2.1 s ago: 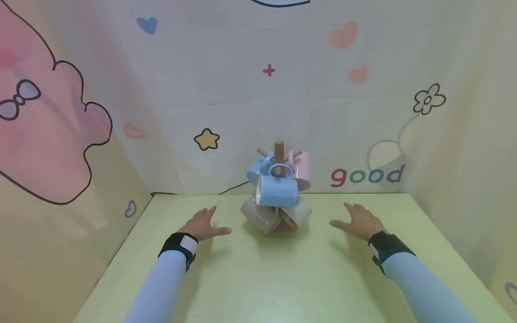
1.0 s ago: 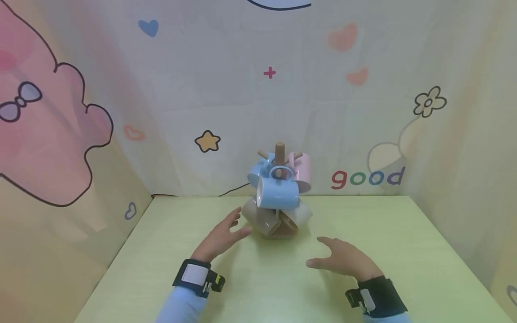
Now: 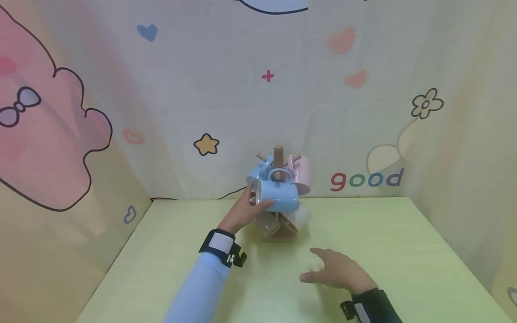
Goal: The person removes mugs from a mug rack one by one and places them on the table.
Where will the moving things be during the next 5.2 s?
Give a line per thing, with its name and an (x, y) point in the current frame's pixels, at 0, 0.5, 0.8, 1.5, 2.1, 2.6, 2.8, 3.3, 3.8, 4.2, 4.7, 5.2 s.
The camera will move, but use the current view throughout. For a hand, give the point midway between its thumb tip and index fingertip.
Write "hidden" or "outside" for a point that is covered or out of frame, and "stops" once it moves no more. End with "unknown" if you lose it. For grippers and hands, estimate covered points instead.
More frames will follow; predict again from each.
light blue mug: (277, 196) (277, 196) (277, 197) (269, 200) (270, 235) (273, 257) (274, 264) (279, 274) (283, 275) (290, 274) (307, 265) (342, 259)
left hand: (267, 187) (270, 186) (270, 187) (261, 191) (268, 221) (279, 243) (282, 251) (286, 262) (288, 263) (292, 258) (267, 254) (245, 261)
right hand: (305, 258) (307, 260) (307, 261) (308, 262) (307, 259) (302, 259) (298, 267) (295, 279) (296, 280) (302, 278) (322, 273) (353, 271)

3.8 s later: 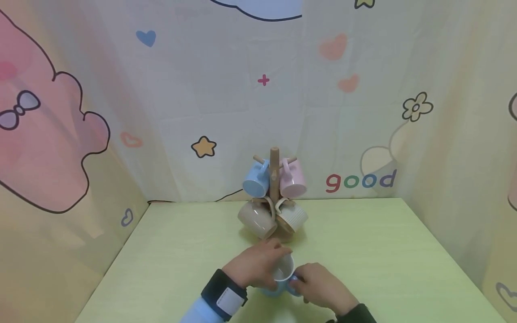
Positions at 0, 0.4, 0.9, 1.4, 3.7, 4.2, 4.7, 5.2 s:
light blue mug: (279, 274) (287, 271) (304, 262) (338, 256) (400, 268) (401, 261) stops
left hand: (285, 262) (288, 257) (264, 254) (242, 261) (242, 263) (239, 247) (242, 212) (249, 181)
right hand: (292, 278) (298, 276) (317, 271) (347, 269) (404, 279) (394, 252) (334, 225) (297, 203)

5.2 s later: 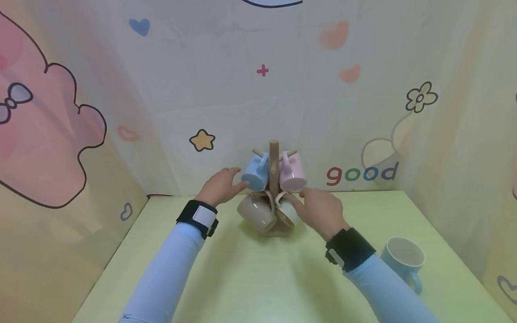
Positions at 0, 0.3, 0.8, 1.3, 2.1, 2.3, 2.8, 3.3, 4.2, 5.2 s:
light blue mug: (256, 173) (256, 173) (256, 173) (256, 173) (260, 180) (260, 182) (263, 188) (267, 190) (277, 192) (280, 193)
left hand: (248, 176) (252, 166) (260, 153) (261, 154) (258, 161) (257, 164) (257, 172) (262, 174) (275, 176) (278, 174)
right hand: (297, 198) (284, 193) (274, 179) (275, 178) (285, 170) (286, 168) (289, 161) (293, 159) (295, 155) (295, 152)

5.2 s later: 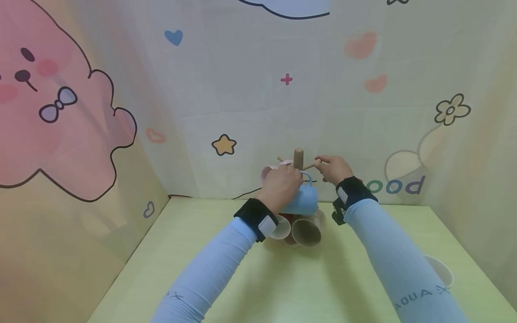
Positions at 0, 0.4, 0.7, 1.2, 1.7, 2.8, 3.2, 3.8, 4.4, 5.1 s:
light blue mug: (301, 200) (298, 200) (298, 200) (298, 200) (297, 198) (298, 198) (298, 198) (298, 199) (295, 207) (295, 237)
left hand: (298, 181) (298, 181) (293, 180) (287, 187) (289, 191) (290, 187) (290, 188) (290, 190) (289, 196) (295, 223)
right hand: (317, 160) (323, 164) (328, 170) (327, 182) (320, 195) (319, 217) unknown

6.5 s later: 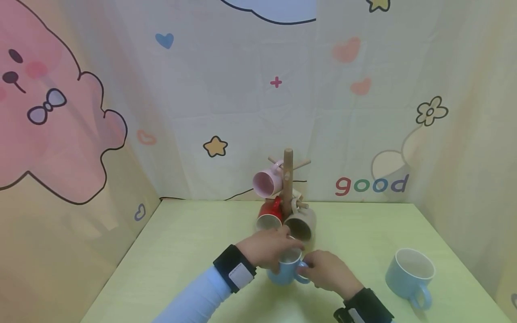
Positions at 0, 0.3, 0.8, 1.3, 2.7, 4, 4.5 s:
light blue mug: (285, 264) (285, 265) (289, 266) (295, 262) (358, 260) (375, 268) (375, 268)
left hand: (292, 255) (292, 255) (294, 256) (292, 247) (253, 256) (254, 260) (255, 261)
right hand: (300, 266) (299, 268) (301, 269) (308, 269) (364, 273) (379, 282) (379, 281)

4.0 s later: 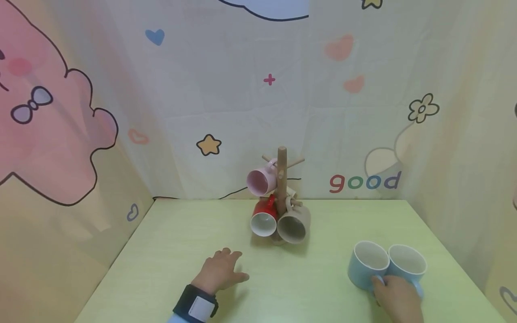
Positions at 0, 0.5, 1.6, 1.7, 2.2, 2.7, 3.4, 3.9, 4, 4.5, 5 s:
left hand: (249, 259) (249, 260) (253, 252) (255, 250) (263, 244) (287, 235) (299, 228) stops
right hand: (372, 278) (372, 277) (372, 271) (371, 266) (343, 258) (317, 260) (312, 242) (317, 242) stops

